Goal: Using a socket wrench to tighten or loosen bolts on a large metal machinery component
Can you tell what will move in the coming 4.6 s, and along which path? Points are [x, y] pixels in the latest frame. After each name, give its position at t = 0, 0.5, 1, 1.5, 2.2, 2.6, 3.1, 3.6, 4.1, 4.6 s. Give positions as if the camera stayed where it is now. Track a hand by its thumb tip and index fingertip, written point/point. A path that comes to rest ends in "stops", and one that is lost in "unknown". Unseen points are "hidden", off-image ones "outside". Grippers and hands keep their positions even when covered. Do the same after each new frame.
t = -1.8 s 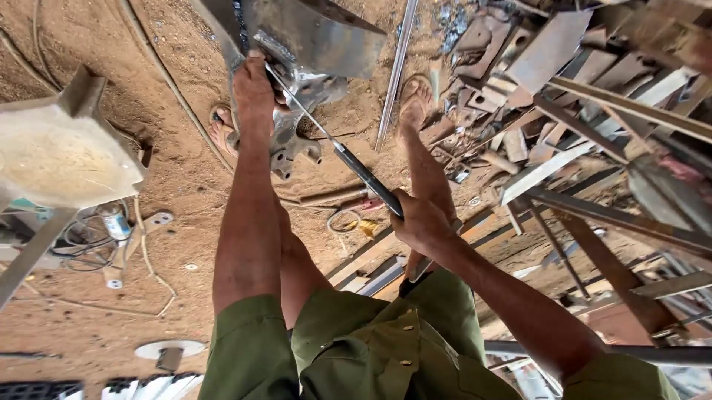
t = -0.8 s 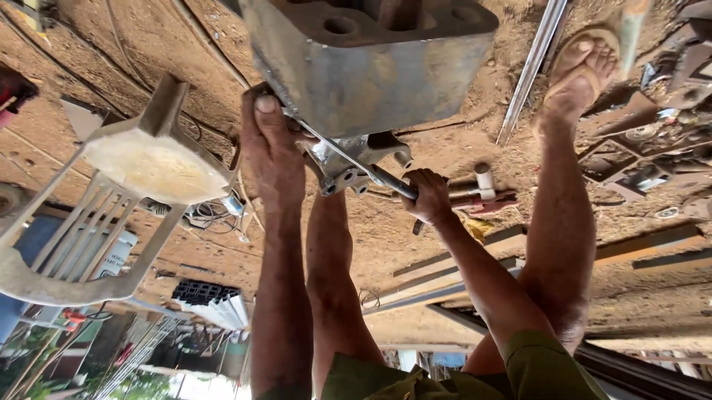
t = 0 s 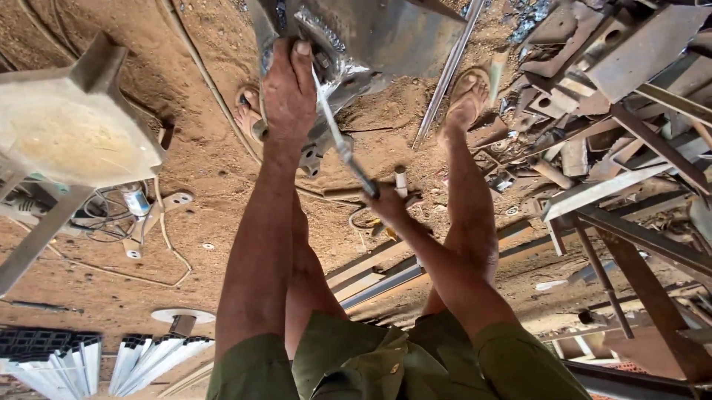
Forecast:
silver socket wrench: [327, 112] [341, 148] [348, 122] [380, 114] [366, 94] [360, 104] [350, 107] [333, 92] [332, 109] [318, 116]
dark metal extension pipe: [364, 180] [399, 214] [423, 218] [432, 223] [439, 206] [429, 201] [378, 189] [335, 172] [369, 181] [367, 171]
left hand: [299, 50]/[301, 37] [285, 57]/[313, 63] [291, 35]/[307, 40] [312, 31]/[322, 31] [321, 53]/[323, 43] [314, 43]/[311, 47] [316, 46]/[313, 47] [304, 49]/[293, 36] [306, 42]/[303, 33] [278, 64]/[275, 42]
right hand: [362, 193]/[363, 193] [406, 253]/[412, 248] [436, 259]/[444, 250] [442, 273]/[453, 283] [449, 251]/[450, 233] [438, 237]/[447, 225] [383, 205]/[395, 198] [334, 178]/[343, 178] [371, 205]/[382, 208] [373, 190]/[380, 183]

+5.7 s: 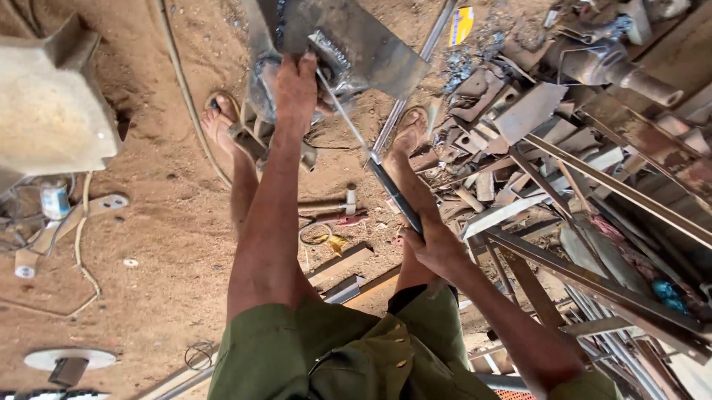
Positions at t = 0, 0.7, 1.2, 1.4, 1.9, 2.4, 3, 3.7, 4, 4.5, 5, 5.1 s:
silver socket wrench: [343, 112] [321, 118] [329, 110] [328, 101] [304, 122] [329, 110] [330, 121] [326, 115] [320, 114] [325, 95] [301, 111] [299, 114]
dark metal extension pipe: [397, 198] [364, 194] [325, 184] [313, 178] [321, 197] [392, 196] [385, 201] [358, 188] [345, 190] [299, 173] [308, 175] [315, 181]
left hand: [307, 56]/[312, 56] [293, 58]/[294, 57] [311, 53]/[300, 55] [309, 53]/[297, 53] [276, 70]/[271, 70] [298, 53]/[304, 53] [294, 48]/[298, 54] [298, 49]/[292, 51] [296, 50]/[292, 53] [305, 45]/[293, 48] [274, 69]/[270, 69] [273, 69]/[269, 71]
right hand: [406, 231]/[409, 227] [371, 218]/[376, 216] [333, 192]/[339, 190] [321, 179]/[325, 183] [325, 211]/[328, 213] [404, 235]/[408, 232] [396, 234]/[401, 232] [362, 207]/[370, 206] [351, 209]/[358, 208] [306, 178]/[309, 176] [309, 187]/[313, 186] [315, 196]/[321, 197]

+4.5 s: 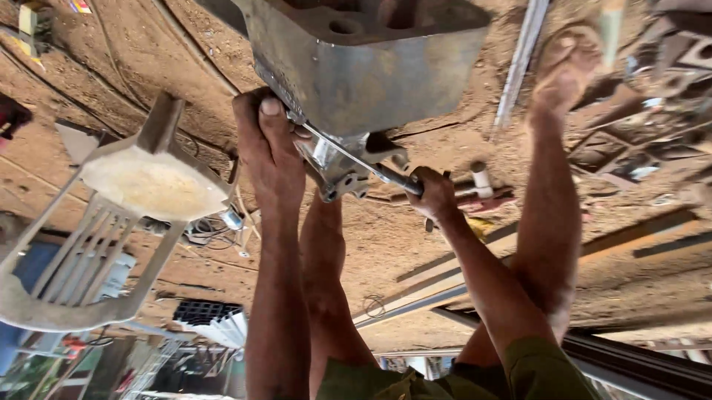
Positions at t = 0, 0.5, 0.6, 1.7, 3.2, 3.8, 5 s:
silver socket wrench: [337, 147] [324, 166] [325, 168] [361, 146] [309, 117] [313, 118] [331, 150]
dark metal extension pipe: [399, 180] [404, 186] [411, 196] [453, 235] [411, 197] [411, 197] [424, 183]
left hand: [269, 102]/[276, 95] [265, 134]/[275, 123] [266, 131]/[277, 122] [278, 79]/[297, 80] [336, 124]/[298, 98] [329, 123]/[297, 96] [279, 96]/[282, 78]
right hand: [409, 184]/[412, 181] [409, 200]/[413, 199] [414, 215]/[422, 214] [475, 280]/[484, 263] outside [391, 43]/[399, 7] [411, 203]/[425, 195]

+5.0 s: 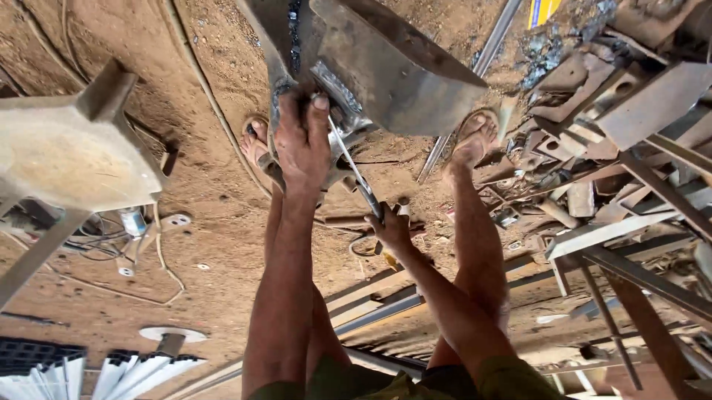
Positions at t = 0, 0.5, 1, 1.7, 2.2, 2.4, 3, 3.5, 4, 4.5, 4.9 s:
silver socket wrench: [345, 150] [334, 164] [354, 149] [359, 144] [351, 152] [354, 152] [347, 142] [345, 155] [371, 182] [365, 158] [385, 147]
dark metal extension pipe: [374, 204] [394, 228] [445, 276] [431, 262] [397, 237] [378, 230] [354, 201] [393, 232] [413, 291] [465, 284] [492, 292]
left hand: [320, 95]/[313, 82] [289, 120]/[293, 106] [305, 87]/[310, 90] [310, 75]/[315, 76] [319, 86]/[311, 86] [327, 90]/[311, 86] [312, 84]/[308, 76] [311, 87]/[306, 73] [322, 121]/[331, 118] [316, 82]/[323, 90] [329, 79]/[335, 88]
right hand: [361, 220]/[372, 215] [404, 258]/[406, 246] [462, 331]/[462, 336] [453, 319]/[449, 288] [412, 279]/[413, 258] [390, 259]/[398, 242] [359, 218]/[364, 217] [402, 266]/[407, 250] [424, 337]/[424, 310] [478, 336]/[479, 310] [514, 351]/[543, 350]

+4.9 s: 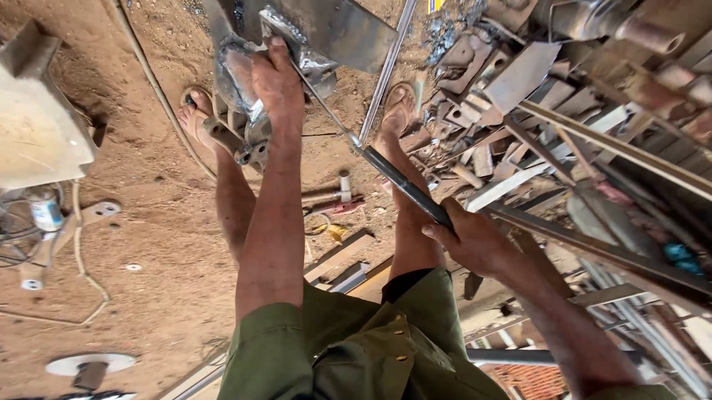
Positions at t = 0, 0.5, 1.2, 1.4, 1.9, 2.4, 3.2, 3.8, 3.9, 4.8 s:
silver socket wrench: [323, 103] [338, 94] [323, 107] [312, 107] [297, 92] [308, 115] [317, 100] [310, 91] [308, 90] [314, 90]
dark metal extension pipe: [409, 189] [417, 181] [382, 187] [349, 188] [285, 174] [360, 203] [380, 178] [305, 173] [291, 167] [390, 183]
left hand: [273, 42]/[277, 54] [290, 40]/[292, 54] [281, 44]/[278, 54] [278, 43]/[277, 61] [273, 43]/[268, 61] [271, 51]/[276, 67] [278, 40]/[293, 59] [273, 30]/[280, 59] [270, 34]/[271, 50] [272, 34]/[291, 49]
right hand: [428, 229]/[446, 227] [445, 224]/[461, 217] [391, 217]/[402, 218] [358, 208]/[366, 202] [291, 180]/[298, 179] [363, 230]/[370, 225] [401, 209]/[398, 198] [314, 179]/[319, 174] [301, 170]/[306, 168] [406, 223]/[408, 221]

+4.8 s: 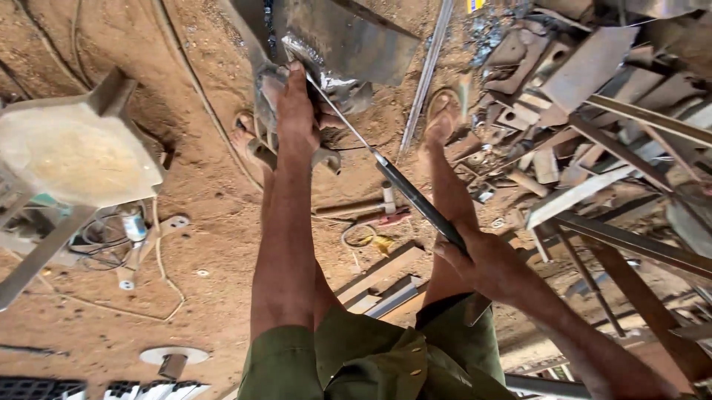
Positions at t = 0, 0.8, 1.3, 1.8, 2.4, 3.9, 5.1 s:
silver socket wrench: [340, 116] [340, 119] [343, 105] [322, 107] [339, 108] [336, 98] [343, 99]
dark metal extension pipe: [423, 206] [397, 192] [343, 190] [341, 184] [422, 200] [327, 177] hidden
left hand: [296, 68]/[317, 79] [296, 64]/[314, 85] [296, 47]/[312, 82] [292, 62]/[292, 72] [290, 62]/[318, 82] [296, 47]/[301, 70] [341, 126]/[351, 129]
right hand: [440, 249]/[444, 246] [417, 220]/[419, 207] [351, 195]/[356, 187] [345, 197]/[351, 197] [434, 244]/[441, 238] [332, 176]/[337, 175] [347, 12]/[341, 13]

